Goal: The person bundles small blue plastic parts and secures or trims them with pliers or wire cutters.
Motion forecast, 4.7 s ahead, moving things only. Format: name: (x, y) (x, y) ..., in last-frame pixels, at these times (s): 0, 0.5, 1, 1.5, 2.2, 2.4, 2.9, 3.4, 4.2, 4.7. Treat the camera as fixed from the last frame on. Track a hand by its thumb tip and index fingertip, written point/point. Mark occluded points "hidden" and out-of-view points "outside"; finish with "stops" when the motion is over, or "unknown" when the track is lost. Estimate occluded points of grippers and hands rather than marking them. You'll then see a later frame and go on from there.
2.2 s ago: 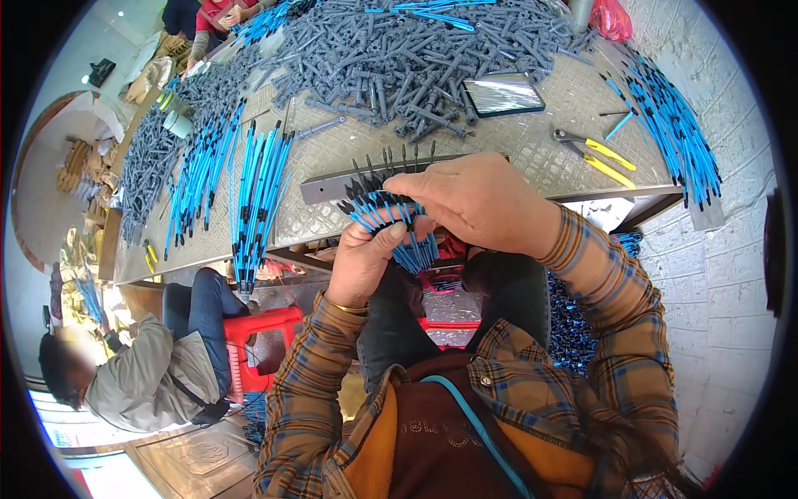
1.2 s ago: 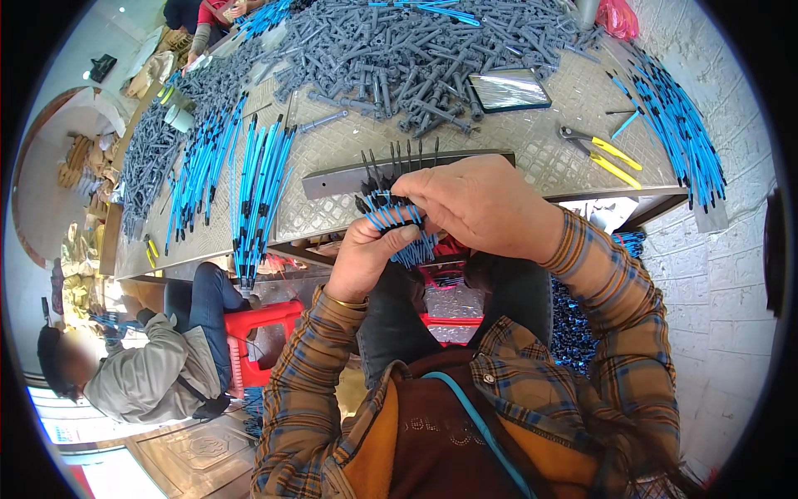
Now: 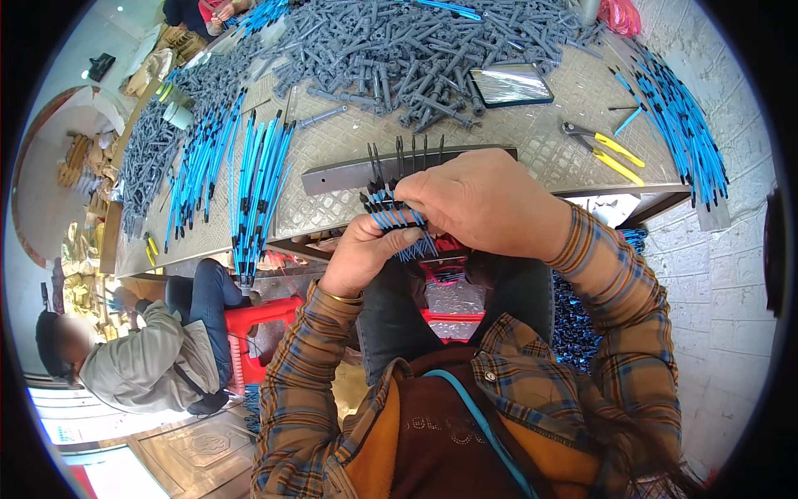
bundle of blue ribs with black tips: (400, 221) (401, 221) (397, 223) (397, 224) (402, 231) (413, 249) (393, 212) (396, 211) (397, 217) (401, 215)
thin metal wire: hidden hidden hidden hidden hidden (354, 207) (384, 196) (388, 195) (393, 204) (401, 216)

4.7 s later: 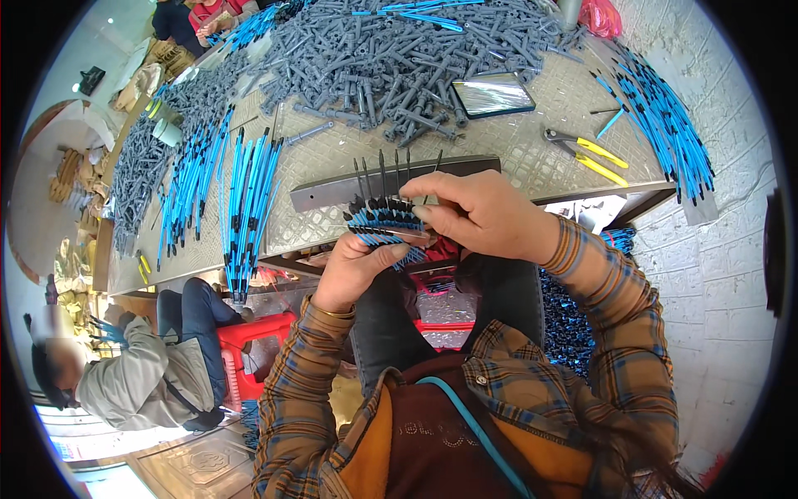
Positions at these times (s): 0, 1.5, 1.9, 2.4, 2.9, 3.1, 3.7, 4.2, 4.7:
bundle of blue ribs with black tips: (388, 230) (384, 238) (383, 238) (382, 238) (384, 239) (384, 240) (381, 243) (394, 250) (402, 231)
thin metal wire: (388, 231) (386, 248) (387, 246) (381, 242) (381, 241) (383, 244) (382, 247) (388, 245) hidden
left hand: (405, 250)/(415, 235) (404, 262)/(417, 250) (410, 263)/(419, 248) (408, 261)/(416, 248) (406, 264)/(417, 247) (401, 263)/(416, 245) (400, 266)/(410, 250) (412, 263)/(422, 250) (420, 252)/(432, 234)
right hand: (432, 214)/(415, 196) (411, 227)/(386, 215) (399, 224)/(390, 211) (396, 211)/(384, 202) (389, 220)/(375, 205) (389, 224)/(376, 208) (386, 226)/(373, 215) (380, 223)/(369, 207) (436, 203)/(439, 194)

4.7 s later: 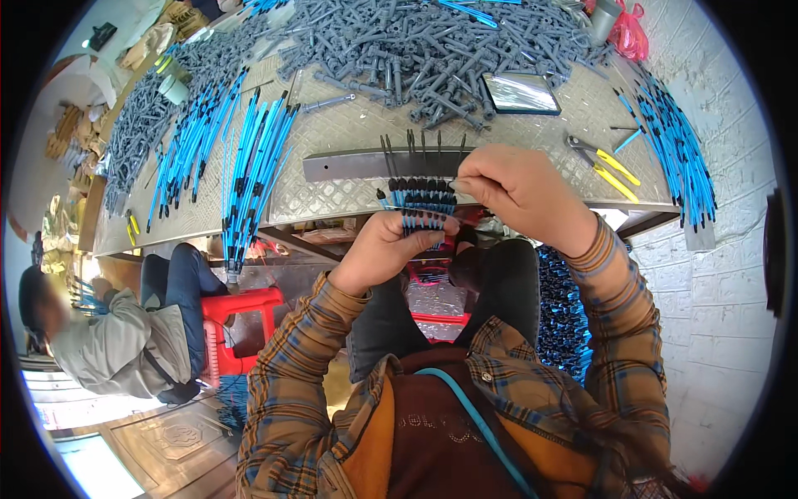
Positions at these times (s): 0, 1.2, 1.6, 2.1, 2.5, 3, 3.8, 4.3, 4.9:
bundle of blue ribs with black tips: (421, 215) hidden hidden (414, 204) (414, 205) (415, 205) (407, 205) stops
thin metal wire: (439, 186) hidden hidden hidden hidden hidden hidden hidden (394, 167)
thin metal wire: hidden (505, 82) (483, 143) (472, 144) (470, 141) (456, 139) hidden hidden hidden
right hand: (468, 190)/(472, 181) (521, 96)/(521, 92) (501, 150)/(498, 143) (491, 151)/(488, 143) (490, 148)/(488, 141) (471, 145)/(469, 139) (443, 143)/(438, 139) (420, 145)/(417, 138) (405, 140)/(407, 142)

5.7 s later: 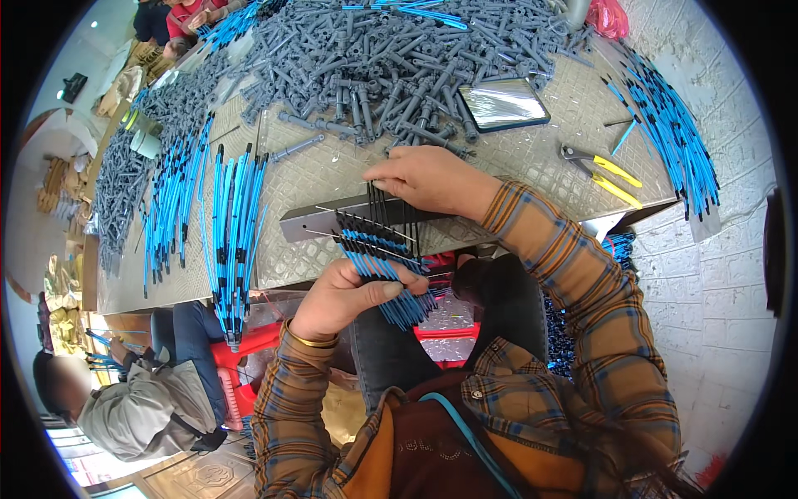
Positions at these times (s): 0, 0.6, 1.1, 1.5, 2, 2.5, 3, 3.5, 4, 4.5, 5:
bundle of blue ribs with black tips: (384, 263) (385, 265) (388, 268) (386, 261) (395, 275) (388, 270) (416, 389) (414, 402) (430, 361) (412, 350) (413, 323)
thin metal wire: (362, 245) (366, 245) (371, 249) (373, 236) (381, 254) (374, 250) hidden hidden hidden hidden hidden
thin metal wire: (362, 220) (372, 221) (377, 228) (375, 214) (383, 233) (379, 228) hidden hidden hidden hidden hidden
left hand: (397, 290)/(413, 277) (400, 288)/(417, 278) (401, 292)/(418, 281) (401, 284)/(417, 276) (407, 296)/(423, 286) (396, 294)/(414, 287) (415, 420)/(430, 414) (412, 435)/(420, 418) (441, 374)/(440, 371) (418, 348)/(417, 334) (365, 315)/(358, 297)
right hand: (383, 186)/(373, 180) (393, 185)/(383, 178) (374, 195)/(376, 184) (376, 185)/(373, 178) (399, 192)/(402, 181) (440, 222)/(412, 202) (462, 315)/(452, 313) (453, 387)/(427, 371) (430, 396)/(413, 364) (401, 358)/(400, 353) (399, 330)/(397, 332)

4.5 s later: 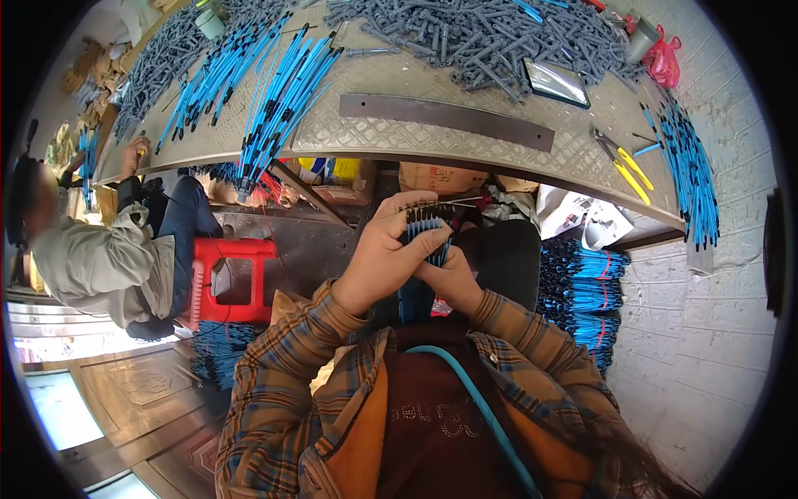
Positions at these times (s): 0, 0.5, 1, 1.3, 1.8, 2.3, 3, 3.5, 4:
bundle of blue ribs with black tips: (424, 249) (427, 231) (420, 234) (427, 246) (472, 261) (482, 243) (459, 231) stops
gray plastic tube fitting: hidden hidden hidden hidden hidden (439, 23) (411, 156) (419, 173) (423, 169)
left hand: (437, 239)/(439, 226) (393, 195)/(391, 179) (388, 187)/(391, 191) (377, 188)/(386, 173) (441, 30)/(436, 24) (445, 27)/(439, 20) (394, 138)/(412, 133) (408, 151)/(426, 149) (411, 154)/(427, 147)
right hand: (407, 261)/(405, 259) (413, 232)/(408, 237) (405, 239)/(402, 245) (414, 243)/(409, 240) (455, 279)/(449, 263) (467, 256)/(460, 253) (445, 242)/(438, 243) (444, 236)/(440, 242) (446, 235)/(441, 243)

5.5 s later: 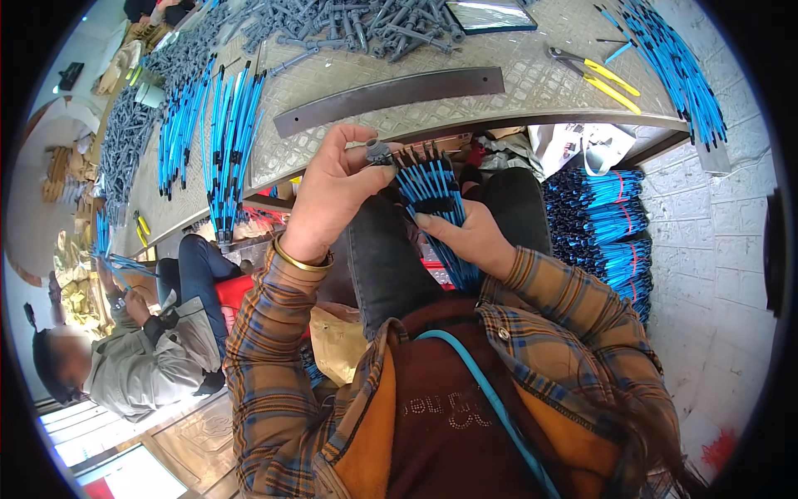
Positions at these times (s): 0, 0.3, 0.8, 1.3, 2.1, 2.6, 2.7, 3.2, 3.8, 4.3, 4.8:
gray plastic tube fitting: (379, 155) (379, 150) (388, 153) (392, 154) (398, 158) (404, 149) (403, 146) (410, 151) (408, 155) (403, 145) (413, 162)
left hand: (392, 170)/(388, 145) (386, 169)/(383, 139) (391, 171)/(390, 134) (398, 172)/(401, 140) (401, 177)/(407, 145) (410, 169)/(408, 151) (413, 167)/(411, 150) (418, 168)/(420, 145) (413, 174)/(422, 149) (416, 166)/(419, 139) (419, 180)/(434, 158)
right hand: (422, 221)/(420, 222) (424, 213)/(422, 221) (428, 200)/(423, 220) (432, 200)/(422, 221) (435, 202)/(420, 225) (436, 201)/(429, 219) (436, 202)/(431, 210) (454, 197)/(442, 197) (445, 206)/(434, 203) (442, 203)/(447, 193) (445, 205)/(435, 217)

